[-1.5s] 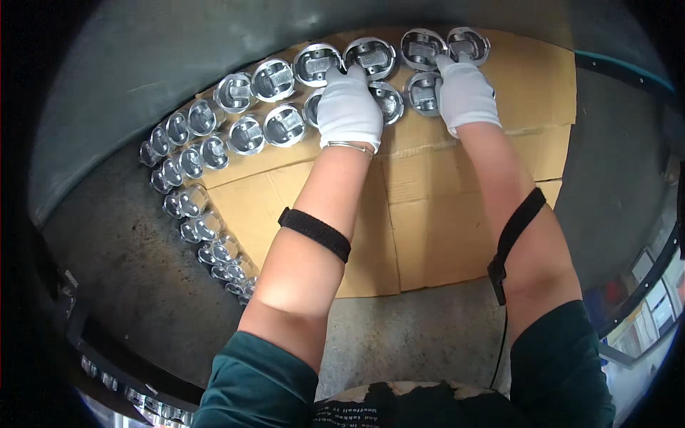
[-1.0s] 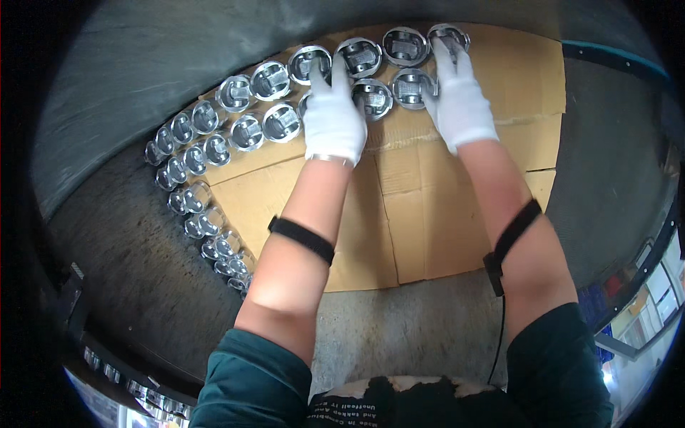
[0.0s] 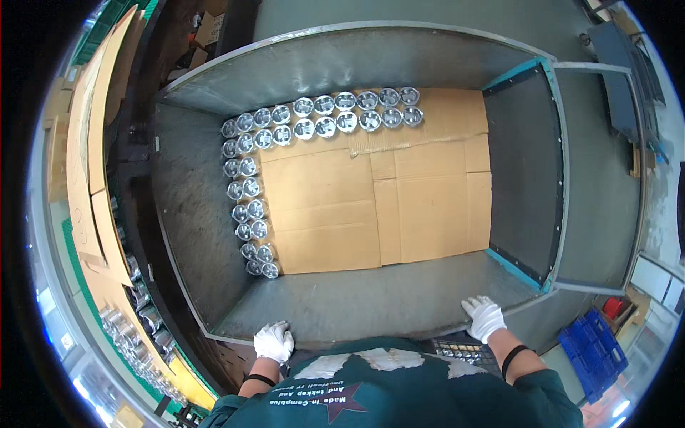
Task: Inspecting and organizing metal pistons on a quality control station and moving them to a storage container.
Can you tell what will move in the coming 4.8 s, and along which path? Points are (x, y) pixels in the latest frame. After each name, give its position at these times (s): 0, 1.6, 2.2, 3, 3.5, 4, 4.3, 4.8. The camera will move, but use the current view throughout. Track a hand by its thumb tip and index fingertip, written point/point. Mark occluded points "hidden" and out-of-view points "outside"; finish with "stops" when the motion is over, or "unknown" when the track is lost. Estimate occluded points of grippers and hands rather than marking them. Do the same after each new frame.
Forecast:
bunch of four metal pistons: hidden (175, 384) (183, 391) (227, 313) (283, 177) (278, 168) stops
bunch of four metal pistons: hidden (156, 367) (173, 409) (431, 282) (459, 257) (484, 226) (478, 143) (441, 108)
left hand: (288, 334)/(286, 326) (176, 384)/(175, 380) (180, 388)/(180, 384) (231, 324)/(231, 306) (287, 170)/(289, 172) (284, 178)/(274, 162) (339, 239)/(336, 213) (346, 294)/(342, 273)
right hand: (469, 323)/(465, 302) (157, 375)/(152, 369) (170, 408)/(166, 405) (432, 292)/(437, 275) (462, 270)/(465, 257) (488, 236)/(488, 226) (477, 149)/(480, 141) (441, 112)/(439, 105)

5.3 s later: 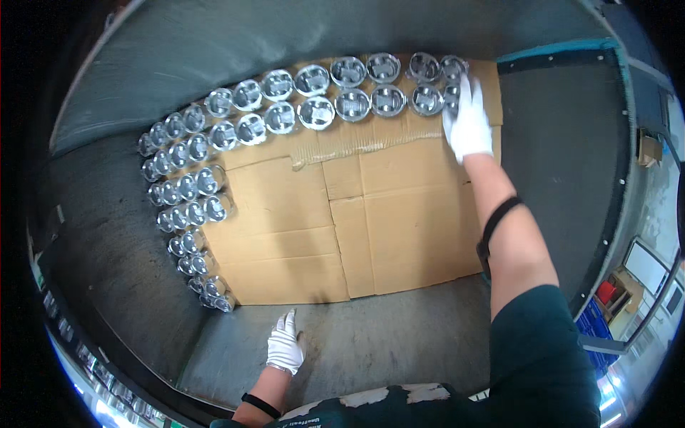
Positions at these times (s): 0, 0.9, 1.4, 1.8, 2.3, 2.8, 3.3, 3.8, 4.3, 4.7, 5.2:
left hand: (300, 336)/(289, 311) (273, 388)/(274, 381) outside unknown
right hand: (450, 109)/(465, 74) (448, 371)/(449, 357) (447, 365)/(452, 352) (466, 340)/(469, 326) (296, 381)/(281, 367) outside outside outside outside outside outside

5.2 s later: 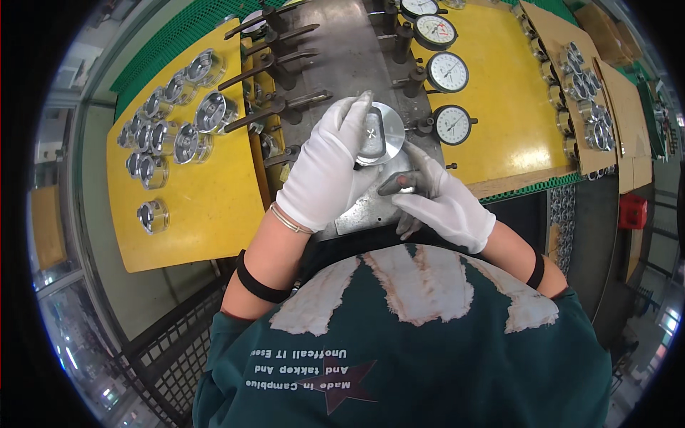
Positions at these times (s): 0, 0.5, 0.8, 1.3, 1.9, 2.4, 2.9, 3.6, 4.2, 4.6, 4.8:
shiny metal piston: (374, 134) (376, 132) (375, 130) (375, 132) (375, 131) (376, 130) (565, 118) (583, 157) (576, 152) (575, 151) (580, 145)
left hand: (376, 163)/(368, 95) (372, 158)/(367, 93) (372, 157)/(364, 91) (372, 158)/(363, 93) (373, 156)/(364, 93) (373, 154)/(363, 91) (205, 136)/(189, 103) (193, 163)/(176, 142) (199, 163)/(178, 143) (198, 161)/(180, 141) (209, 146)/(191, 144)
right hand: (395, 204)/(400, 145) (392, 203)/(398, 141) (391, 202)/(398, 139) (392, 199)/(399, 138) (392, 204)/(398, 140) (393, 203)/(399, 140) (562, 126)/(557, 111) (589, 158)/(585, 156) (583, 157)/(580, 156) (581, 154)/(577, 153) (585, 149)/(581, 150)

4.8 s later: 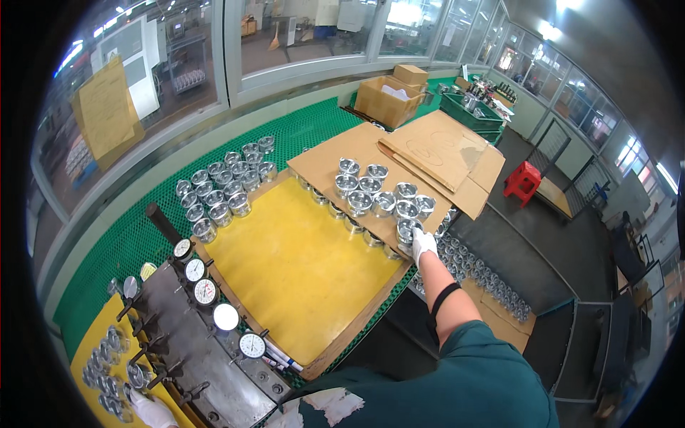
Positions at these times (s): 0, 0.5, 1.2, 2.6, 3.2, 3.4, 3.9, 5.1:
left hand: (148, 392)/(137, 391) (149, 392)/(134, 393) (140, 403)/(134, 409) (138, 406)/(137, 410) stops
right hand: (415, 228)/(416, 230) (407, 221)/(412, 227) (356, 245)/(370, 221) (288, 310)/(293, 275) (282, 313)/(285, 278) (281, 314)/(284, 279) (281, 315)/(284, 280) (277, 318)/(279, 284)

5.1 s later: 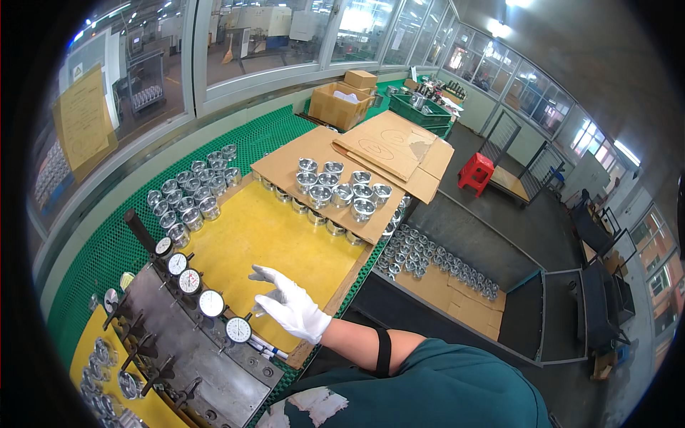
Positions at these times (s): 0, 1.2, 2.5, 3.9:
left hand: (135, 420)/(136, 426) (136, 420)/(136, 427) (136, 421)/(138, 427) (223, 413)/(213, 400)

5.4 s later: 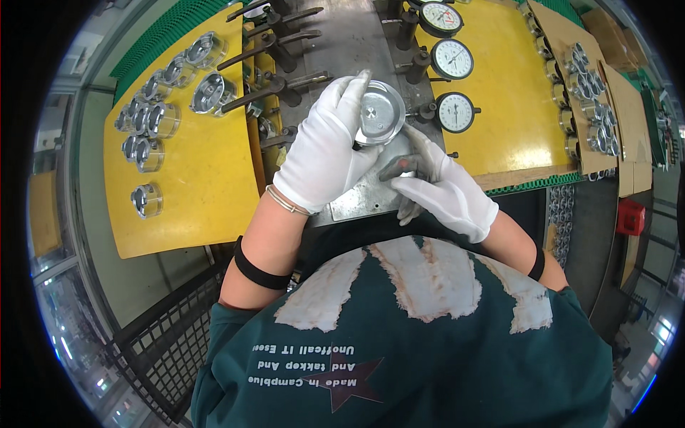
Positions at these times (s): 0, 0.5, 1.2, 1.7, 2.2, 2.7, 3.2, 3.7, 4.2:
shiny metal piston: (374, 112) (373, 113) (544, 103) (576, 121) (579, 123) (586, 124) stops
left hand: (377, 140)/(367, 75) (374, 141)/(366, 74) (366, 168)/(338, 94) (273, 187)/(265, 153) (292, 163)/(281, 126) (496, 107)/(450, 80) (582, 77)/(541, 48) (590, 75)/(554, 51) (577, 80)/(537, 51)
right hand: (395, 186)/(401, 129) (393, 185)/(400, 126) (553, 113)/(545, 103) (578, 123)/(574, 137) (576, 125)/(570, 124) (617, 136)/(619, 129) (617, 187)/(615, 201) (617, 183)/(612, 183) (616, 180)/(610, 179)

